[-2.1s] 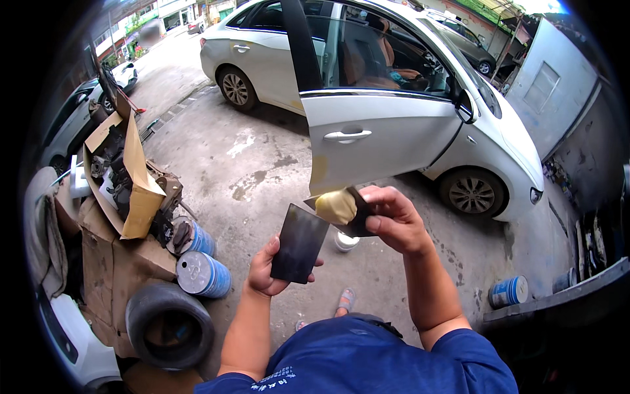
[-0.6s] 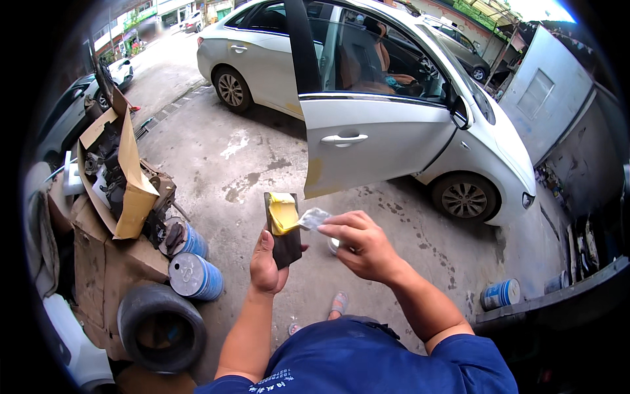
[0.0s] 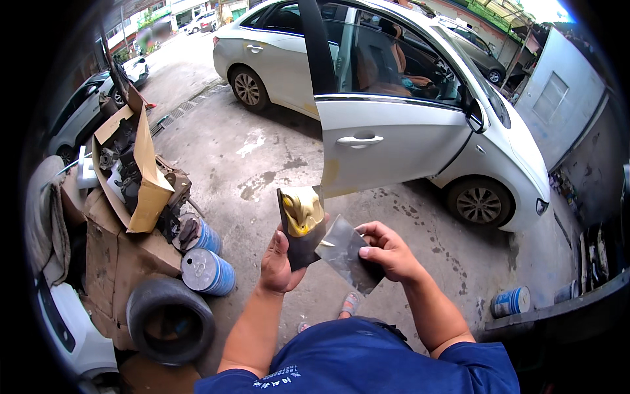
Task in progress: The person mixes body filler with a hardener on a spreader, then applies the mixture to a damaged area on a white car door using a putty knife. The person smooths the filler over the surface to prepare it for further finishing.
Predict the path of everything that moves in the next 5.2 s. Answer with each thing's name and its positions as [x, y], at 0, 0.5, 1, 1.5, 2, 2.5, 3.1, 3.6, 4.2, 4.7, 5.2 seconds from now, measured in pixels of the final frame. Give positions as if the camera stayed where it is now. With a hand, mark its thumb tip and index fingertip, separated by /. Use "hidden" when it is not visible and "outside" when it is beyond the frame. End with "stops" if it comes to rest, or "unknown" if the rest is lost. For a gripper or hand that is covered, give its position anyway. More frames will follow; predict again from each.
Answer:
dark rectangular filler mixing plate: [302, 227] [312, 255] [299, 224] [302, 251] [305, 222] [302, 261] [303, 222] [308, 248] [310, 235] [301, 225] [294, 226]
mottled metal putty scraper: [349, 254] [346, 236] [319, 226] [315, 220] [333, 256] [325, 239] [316, 204] [331, 204] [353, 211] [346, 191] [323, 219]
left hand: [278, 233]/[307, 207] [287, 242]/[324, 235] [287, 229]/[298, 207] [275, 239]/[315, 227] [282, 238]/[306, 208] [270, 250]/[311, 242] [288, 229]/[297, 206] [271, 237]/[316, 224] [300, 239]/[315, 221] [278, 227]/[303, 210] [276, 229]/[294, 210]
right hand: [364, 246]/[357, 226] [372, 246]/[360, 226] [343, 239]/[326, 223] [357, 239]/[328, 231] [342, 251]/[337, 232] [344, 252]/[324, 241] [343, 231]/[323, 212] [364, 227]/[346, 212] [367, 215]/[359, 188] [354, 222]/[341, 201] [347, 243]/[326, 229]

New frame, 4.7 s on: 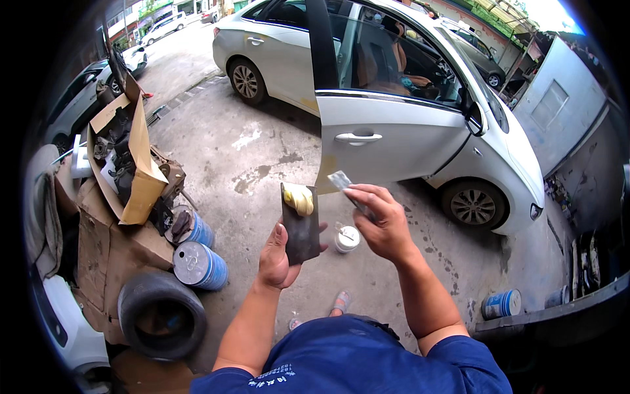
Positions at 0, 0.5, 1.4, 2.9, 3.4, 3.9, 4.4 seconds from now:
dark rectangular filler mixing plate: [300, 223] [293, 224] hidden [307, 248] [313, 229] [310, 263] [309, 231]
mottled metal putty scraper: [348, 189] [324, 217] [352, 226] [326, 205] [343, 242] [325, 231] [345, 263]
left hand: [277, 225]/[303, 207] [274, 226]/[293, 207] [308, 240]/[318, 223] [271, 236]/[315, 223] [310, 240]/[311, 213] [275, 247]/[319, 239] [297, 249]/[310, 211]
right hand: [354, 221]/[342, 200] [347, 243]/[326, 228] [363, 221]/[353, 196] [359, 224]/[343, 209] [350, 232]/[340, 211] [354, 249]/[333, 236] [354, 262]/[343, 240]

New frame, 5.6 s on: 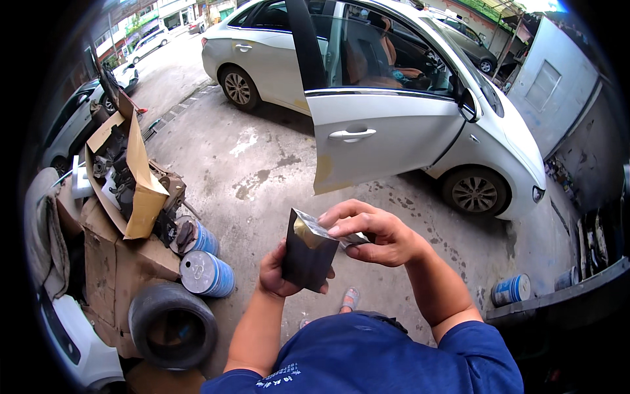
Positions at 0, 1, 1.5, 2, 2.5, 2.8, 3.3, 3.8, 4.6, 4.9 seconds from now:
dark rectangular filler mixing plate: [309, 251] [299, 222] [290, 219] [320, 233] [312, 226] [313, 227] [310, 253] [305, 229] [315, 256] [316, 226]
mottled metal putty scraper: [333, 230] [329, 225] [350, 225] [357, 227] [346, 234] [340, 241] [338, 232] [318, 214] [342, 213] [343, 261]
left hand: [278, 238]/[319, 231] [298, 234]/[291, 213] [289, 230]/[282, 206] [310, 239]/[308, 211] [305, 239]/[311, 214] [302, 237]/[317, 213] [281, 242]/[318, 236] [287, 232]/[307, 213] [279, 247]/[321, 233] [293, 245]/[316, 214]
right hand: [353, 251]/[333, 236] [343, 247]/[330, 219] [360, 238]/[351, 219] [357, 215]/[352, 210] [350, 231]/[354, 216] [343, 236]/[344, 220] [366, 243]/[350, 227] [346, 238]/[328, 221] [376, 234]/[357, 220] [354, 258]/[346, 236]

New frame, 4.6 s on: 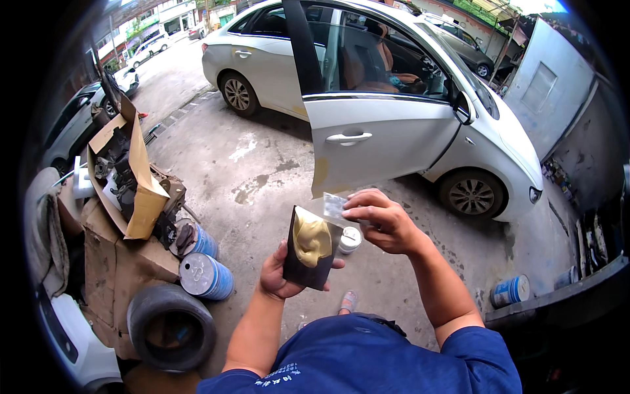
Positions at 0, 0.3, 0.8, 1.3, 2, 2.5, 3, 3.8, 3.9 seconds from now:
dark rectangular filler mixing plate: [311, 248] [311, 219] [304, 262] [286, 236] [299, 260] [287, 228] [291, 225] [297, 150] [295, 147]
mottled metal putty scraper: [337, 207] [338, 254] [327, 242] [306, 231] [312, 219] [314, 250] [307, 198] [316, 153] [318, 149]
left hand: [276, 239]/[317, 226] [289, 236]/[312, 209] [275, 251]/[315, 245] [269, 238]/[287, 222] [263, 249]/[302, 238] [271, 244]/[288, 218] [268, 214]/[300, 210] [287, 152]/[298, 148] [286, 150]/[294, 146]
right hand: [369, 227]/[351, 213] [348, 251]/[341, 231] [348, 252]/[327, 244] [329, 243]/[311, 228] [346, 235]/[321, 227] [315, 240]/[310, 222] [331, 215]/[309, 201] [322, 169]/[320, 156] [324, 165]/[322, 152]

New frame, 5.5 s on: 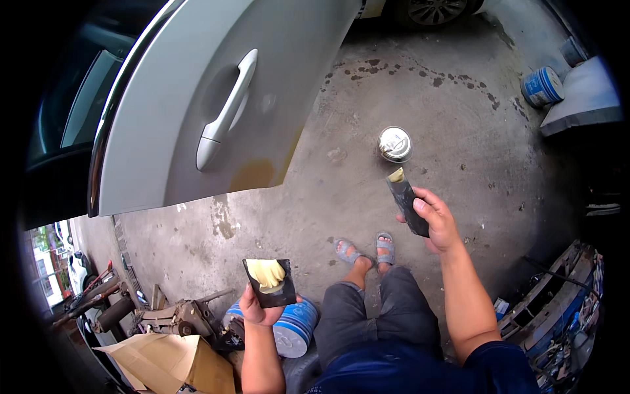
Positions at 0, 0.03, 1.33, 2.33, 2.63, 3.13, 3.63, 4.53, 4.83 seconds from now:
dark rectangular filler mixing plate: [270, 282] [273, 276] [265, 217] [261, 212] stops
mottled metal putty scraper: [408, 202] [403, 198] [286, 177] [281, 182] [289, 175] [291, 177] [288, 177] [292, 178] [289, 168]
left hand: [245, 285]/[268, 264] [249, 279]/[270, 257] [256, 218]/[257, 190] [255, 210]/[259, 183] stops
right hand: [416, 201]/[403, 191] [410, 198]/[399, 189] [293, 187]/[282, 180] [292, 193]/[280, 186] [297, 187]/[286, 181] [298, 187]/[288, 182] [295, 186]/[284, 182] [298, 186]/[288, 183] [296, 178]/[287, 174]

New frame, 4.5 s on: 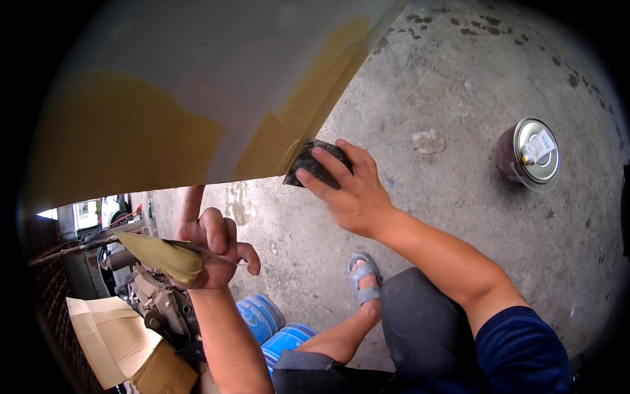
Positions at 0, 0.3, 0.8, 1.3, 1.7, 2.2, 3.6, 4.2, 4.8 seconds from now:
dark rectangular filler mixing plate: [173, 251] [177, 252] [260, 245] [214, 246] [211, 225] [209, 229] [206, 231] [204, 232] [201, 233]
mottled metal putty scraper: [317, 165] [309, 140] [341, 209] [352, 159] [330, 137] [304, 113] [327, 70] [319, 121] [335, 128]
left hand: [154, 243]/[203, 169] [151, 253]/[203, 171] [220, 263]/[252, 220] [192, 285]/[211, 238] [170, 260]/[181, 205] [167, 257]/[181, 196] [168, 253]/[181, 192] unknown
right hand: [329, 188]/[301, 176] [327, 169]/[296, 153] [356, 254]/[326, 222] [362, 206]/[339, 171] unknown

